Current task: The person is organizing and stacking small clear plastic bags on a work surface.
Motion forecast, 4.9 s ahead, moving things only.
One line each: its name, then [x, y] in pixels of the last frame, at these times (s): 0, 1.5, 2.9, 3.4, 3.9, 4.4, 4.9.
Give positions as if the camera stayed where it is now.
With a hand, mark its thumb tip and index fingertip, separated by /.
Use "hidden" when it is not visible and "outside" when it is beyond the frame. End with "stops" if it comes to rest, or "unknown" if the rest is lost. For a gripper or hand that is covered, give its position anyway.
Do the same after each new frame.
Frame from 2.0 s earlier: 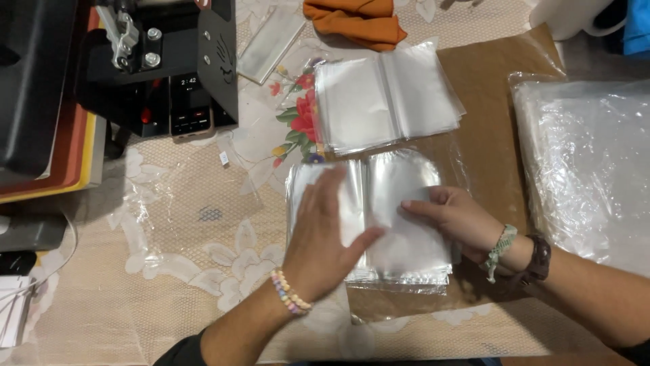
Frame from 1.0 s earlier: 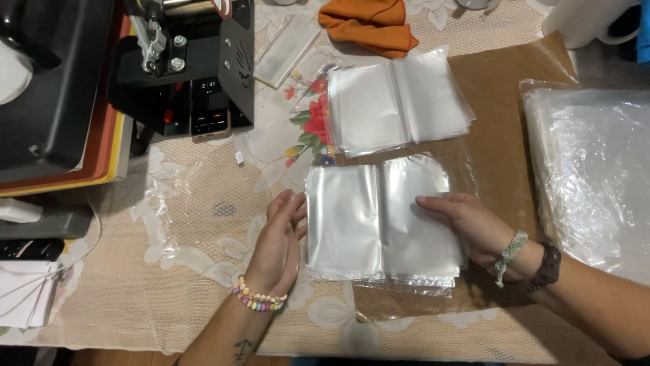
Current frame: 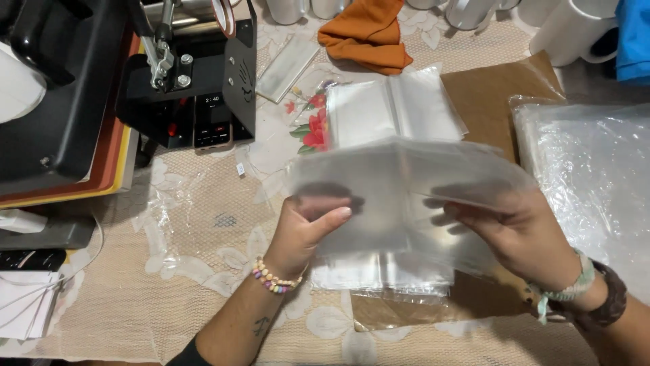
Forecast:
bunch of small clear plastic bags: [402, 198] [387, 108] [396, 114] stops
left hand: [349, 212]/[351, 202] [355, 118]/[334, 100] [405, 322]/[404, 215] [410, 292]/[408, 218] [411, 290]/[407, 222] [402, 249]/[416, 228] [392, 258]/[409, 251]
right hand: [452, 217]/[437, 197] [424, 95]/[428, 84] [462, 282]/[421, 263] [434, 261]/[419, 230] [432, 263]/[431, 258] [447, 225]/[435, 211] [443, 277]/[425, 250]

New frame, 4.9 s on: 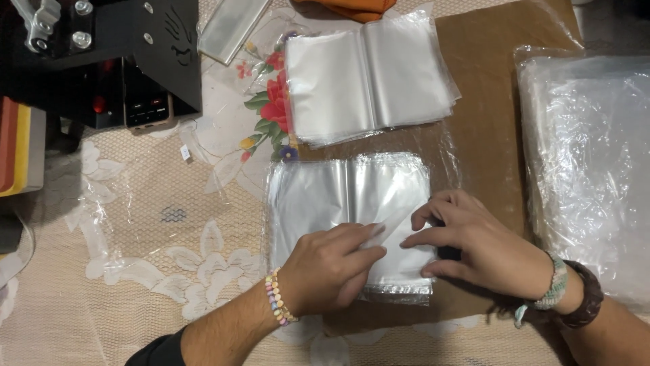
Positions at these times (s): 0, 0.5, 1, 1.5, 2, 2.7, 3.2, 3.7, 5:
left hand: [362, 260]/[382, 251] [382, 268]/[376, 252] [349, 247]/[392, 228] [376, 256]/[372, 254] [362, 245]/[375, 218] [368, 253]/[367, 254] [351, 245]/[395, 231] [388, 288]/[377, 248] [364, 253]/[371, 268]
right hand: [422, 278]/[402, 246] [411, 247]/[408, 240] [416, 270]/[401, 240] [410, 248]/[409, 239] [416, 269]/[397, 232] [424, 221]/[426, 216] [409, 267]/[402, 250] [407, 261]/[410, 250] [409, 253]/[402, 245]

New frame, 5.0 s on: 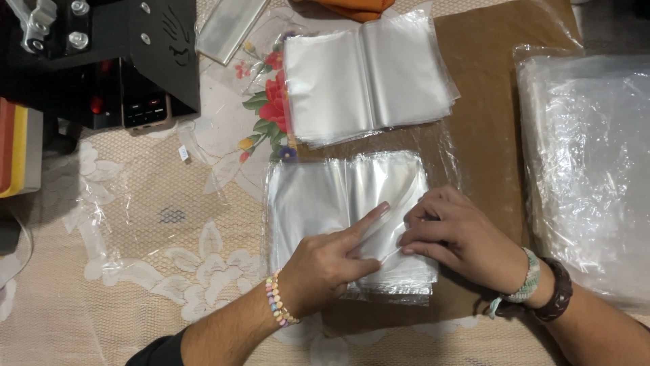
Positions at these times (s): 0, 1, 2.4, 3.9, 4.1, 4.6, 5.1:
left hand: [363, 253]/[370, 267] [366, 257]/[384, 243] [379, 268]/[379, 247] [374, 250]/[360, 251] [388, 279]/[373, 239] [353, 246]/[383, 244] [373, 261]/[375, 244]
right hand: [408, 253]/[401, 244] [408, 266]/[397, 247] [409, 255]/[405, 241] [414, 254]/[406, 239] [419, 236]/[404, 224] [416, 271]/[399, 239] [407, 243]/[404, 231]

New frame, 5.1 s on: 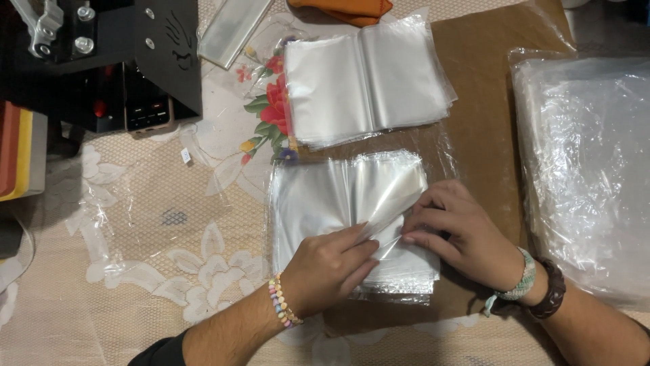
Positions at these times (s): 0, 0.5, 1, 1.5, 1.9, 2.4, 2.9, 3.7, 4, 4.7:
bunch of small clear plastic bags: [351, 217] [348, 219] [342, 200] [368, 71] [364, 84] stops
left hand: [374, 260]/[376, 244] [368, 249]/[361, 261] [322, 257]/[288, 180] [320, 214]/[275, 168] [386, 292]/[376, 221] [385, 295]/[385, 221] [378, 283]/[383, 222] [363, 244]/[368, 238] [349, 239]/[370, 207] [386, 295]/[384, 246]
right hand: [408, 243]/[405, 231] [431, 185]/[385, 224] [401, 185]/[386, 189] [414, 65]/[414, 50] [426, 147]/[434, 84] [400, 256]/[396, 238] [402, 252]/[402, 248] [432, 199]/[432, 198] [422, 262]/[402, 239] [402, 252]/[400, 239]

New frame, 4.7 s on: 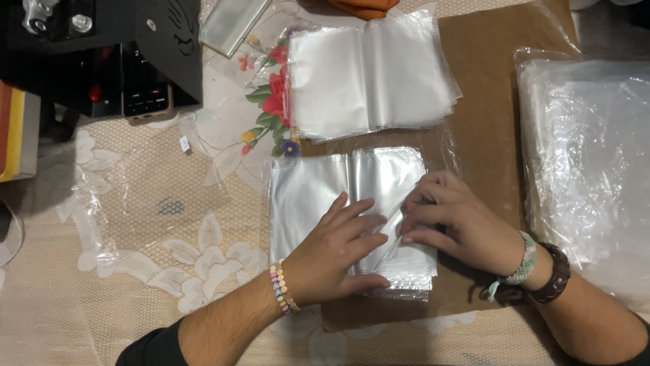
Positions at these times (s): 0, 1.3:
left hand: [387, 288]/[385, 239] [376, 251]/[375, 249]
right hand: [404, 246]/[402, 233] [430, 201]/[426, 196]

